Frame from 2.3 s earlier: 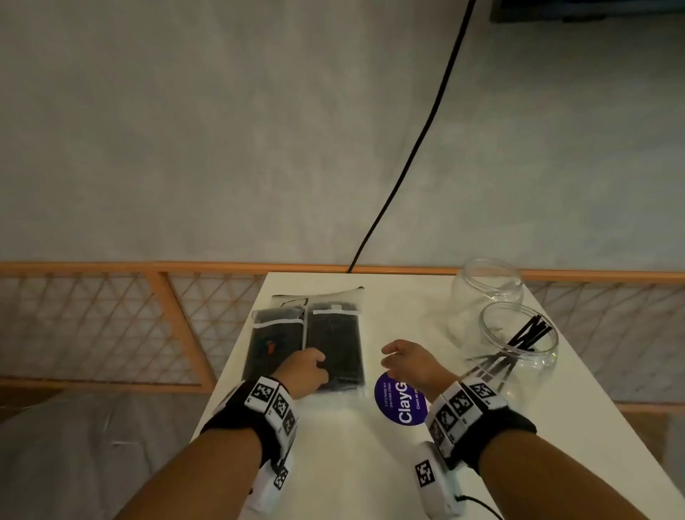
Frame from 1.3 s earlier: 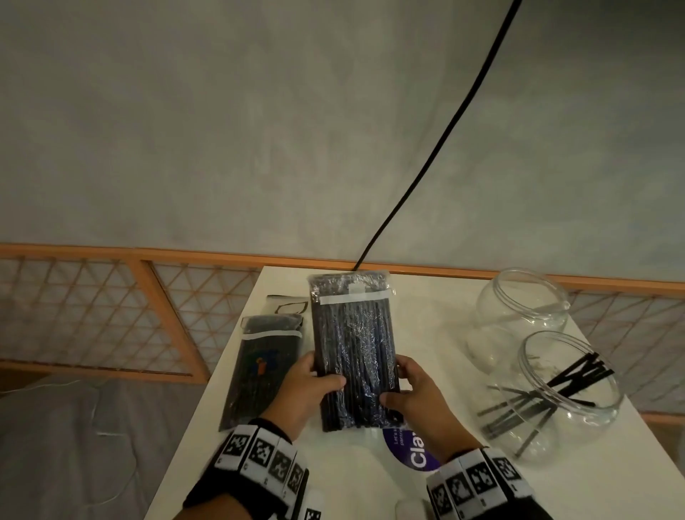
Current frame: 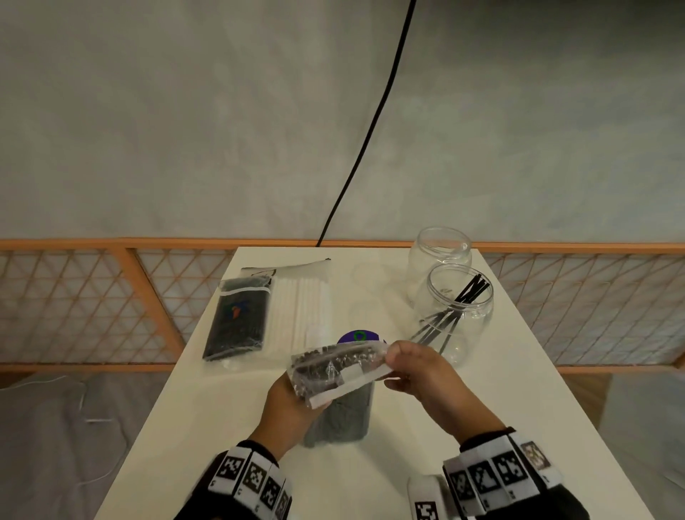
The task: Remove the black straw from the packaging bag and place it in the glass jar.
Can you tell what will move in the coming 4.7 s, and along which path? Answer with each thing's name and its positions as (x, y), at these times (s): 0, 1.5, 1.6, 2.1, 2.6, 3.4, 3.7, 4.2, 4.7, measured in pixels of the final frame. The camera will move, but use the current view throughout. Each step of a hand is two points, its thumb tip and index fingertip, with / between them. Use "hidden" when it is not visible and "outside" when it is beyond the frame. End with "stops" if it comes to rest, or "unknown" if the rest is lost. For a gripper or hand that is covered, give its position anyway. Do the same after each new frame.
clear bag of black straws: (339, 395) (342, 380) (342, 379) (339, 383) (340, 386) (340, 388) (340, 388) (341, 389) (339, 394)
round glass jar with straws: (454, 314) (439, 339) (435, 353) (429, 407) stops
single black straw: hidden (429, 338) (429, 338) (432, 406) (417, 392) (418, 416) (433, 405) hidden hidden
left hand: (334, 398)/(326, 376) (314, 307)/(334, 309) (313, 306)/(333, 309) (306, 311)/(330, 317) (310, 314)/(331, 321) (310, 320)/(334, 326) (313, 321)/(335, 324) (327, 339)/(335, 328) (347, 408)/(339, 383)
right hand: (377, 354)/(385, 367) (455, 349)/(447, 334) (459, 364)/(447, 354) (479, 390)/(449, 385) (456, 367)/(438, 374) (427, 432)/(455, 426) (451, 400)/(447, 394) (375, 362)/(362, 354) (326, 356)/(318, 326)

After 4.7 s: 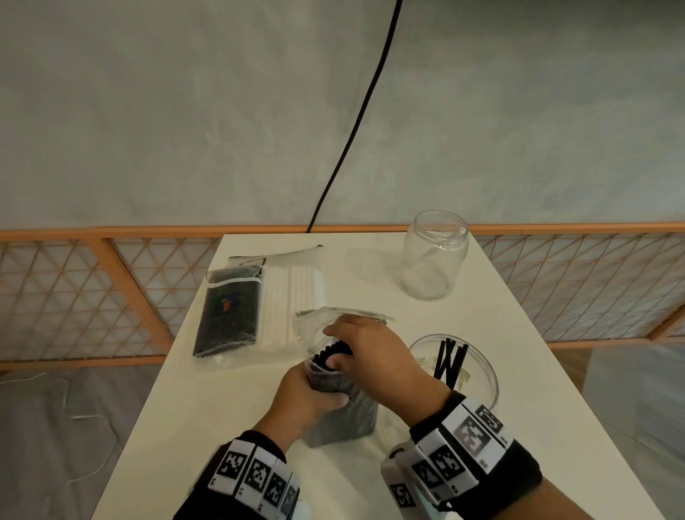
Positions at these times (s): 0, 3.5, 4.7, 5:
clear bag of black straws: (342, 391) (306, 371) (338, 366) (339, 366)
bunch of black straws: hidden hidden (380, 297) (397, 279)
left hand: (351, 405)/(340, 378) (322, 384)/(316, 348) (353, 384)/(345, 344) (359, 387)/(348, 346)
right hand: (328, 353)/(318, 321) (311, 373)/(341, 309) (363, 281)/(358, 276) (385, 257)/(371, 261)

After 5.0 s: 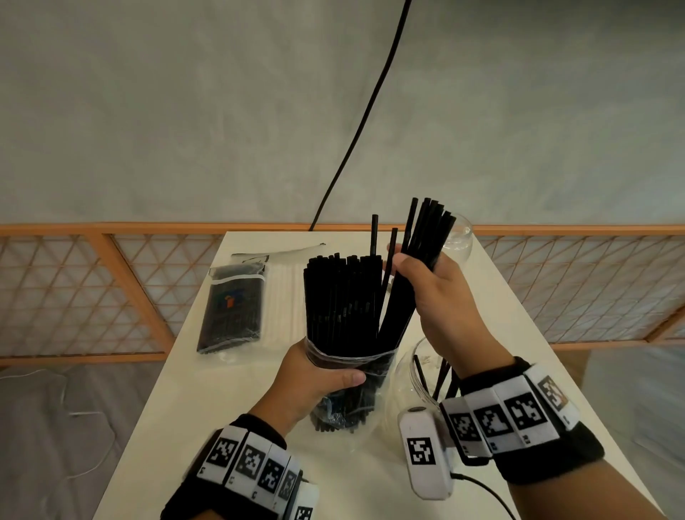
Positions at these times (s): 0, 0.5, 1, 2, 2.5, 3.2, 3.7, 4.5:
bunch of black straws: (413, 273) (433, 254) (528, 251) (453, 396) stops
bunch of black straws: hidden hidden hidden hidden hidden (389, 325) (409, 286) (445, 244)
left hand: (368, 383)/(355, 343) (358, 379)/(353, 342) (355, 368)/(348, 337) (365, 376)/(356, 344) (372, 381)/(362, 336) (365, 389)/(357, 346) (369, 392)/(356, 349) (363, 382)/(354, 346)
right hand: (396, 253)/(382, 257) (419, 229)/(398, 232) (520, 217)/(500, 230) (475, 345)/(515, 322) (383, 322)/(401, 290) (370, 308)/(367, 300) (393, 262)/(382, 264) (426, 213)/(432, 235)

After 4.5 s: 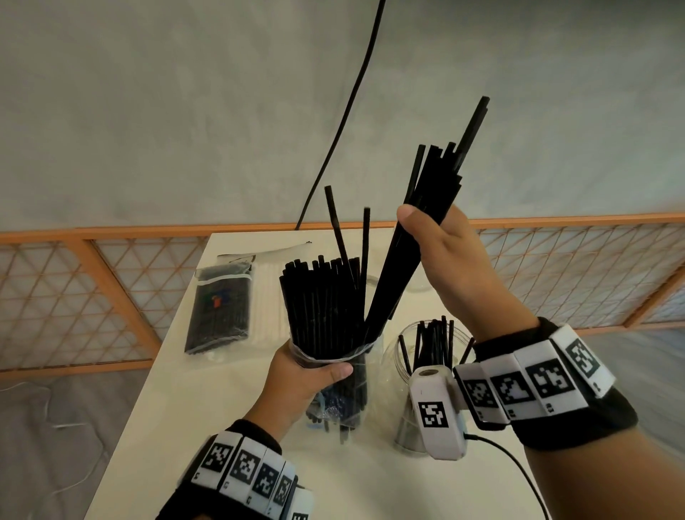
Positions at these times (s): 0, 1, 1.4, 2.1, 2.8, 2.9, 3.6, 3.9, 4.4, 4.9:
clear bag of black straws: (331, 357) (332, 359) (333, 360) (341, 356) (309, 389) (311, 393) (317, 379) (325, 381) (318, 391) (313, 375)
bunch of black straws: (420, 231) (467, 316) (433, 373) hidden hidden hidden hidden hidden hidden hidden
left hand: (349, 371)/(339, 336) (343, 359)/(330, 329) (345, 360)/(332, 331) (360, 363)/(340, 326) (327, 406)/(307, 369) (332, 411)/(311, 373) (332, 393)/(305, 337) (329, 400)/(316, 358) (334, 420)/(324, 393) (333, 392)/(328, 352)
right hand: (401, 202)/(406, 222) (457, 287)/(451, 286) (426, 339)/(437, 317) (355, 326)/(372, 301) (299, 391)/(317, 343) (302, 399)/(318, 347) (303, 407)/(318, 331) (306, 404)/(319, 353) (303, 388)/(308, 365) (315, 344)/(313, 331)

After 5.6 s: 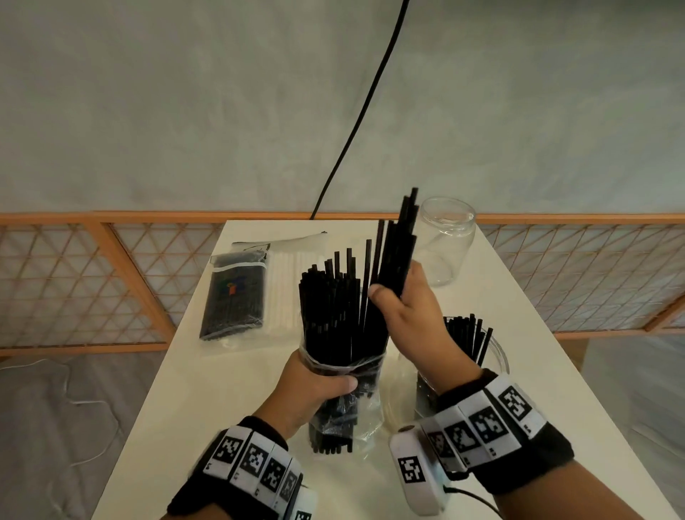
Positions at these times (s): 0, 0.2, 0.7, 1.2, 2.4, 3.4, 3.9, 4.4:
clear bag of black straws: (338, 370) (338, 372) (341, 373) (344, 372) (323, 383) (327, 380) (333, 391) (331, 397)
bunch of black straws: (390, 284) (423, 254) (532, 238) (504, 327) hidden hidden hidden hidden
left hand: (360, 385)/(354, 345) (355, 387)/(355, 355) (357, 383)/(357, 353) (363, 385)/(360, 353) (347, 402)/(326, 374) (347, 410)/(324, 350) (347, 418)/(335, 374) (348, 414)/(341, 382)
right hand: (371, 282)/(369, 276) (406, 250)/(390, 244) (500, 233)/(490, 230) (486, 309)/(493, 296) (343, 374)/(354, 353) (339, 390)/(335, 355) (337, 399)/(334, 361) (341, 387)/(334, 367)

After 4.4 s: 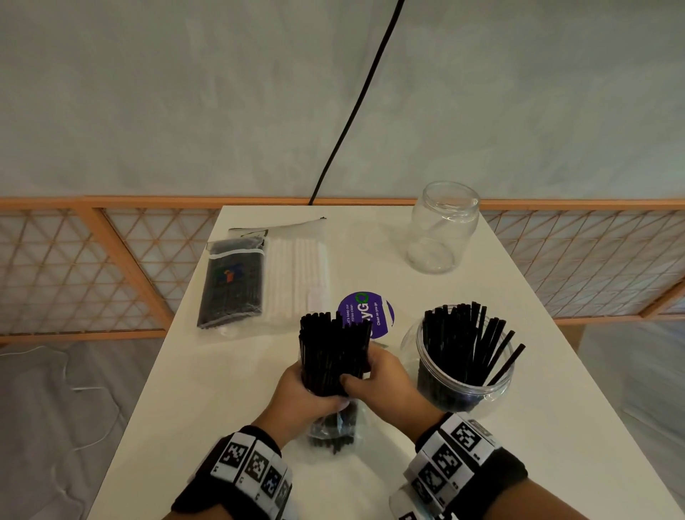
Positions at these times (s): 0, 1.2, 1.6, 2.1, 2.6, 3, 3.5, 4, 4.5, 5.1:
clear bag of black straws: (332, 386) (345, 384) (348, 382) (350, 378) (351, 387) (354, 391) (346, 389) (348, 383) (353, 380) (353, 373)
bunch of black straws: (355, 365) (513, 238) (505, 308) hidden hidden hidden hidden hidden hidden hidden
bunch of black straws: hidden hidden hidden hidden hidden (368, 352) (412, 314) (555, 241) (472, 345) hidden
left hand: (349, 403)/(342, 370) (358, 381)/(354, 360) (363, 377)/(359, 356) (360, 370)/(360, 350) (366, 376)/(371, 341) (369, 380)/(370, 344) (370, 378)/(358, 364) (368, 374)/(356, 358) (372, 373)/(358, 356) (376, 364)/(362, 344)
right hand: (343, 376)/(335, 356) (493, 223)/(490, 247) (493, 294)/(502, 307) (440, 315)/(433, 297) (345, 348)/(336, 322) (350, 345)/(339, 331) (402, 287)/(399, 297) (530, 226)/(512, 237) (466, 307)/(484, 278) (396, 310)/(393, 288)

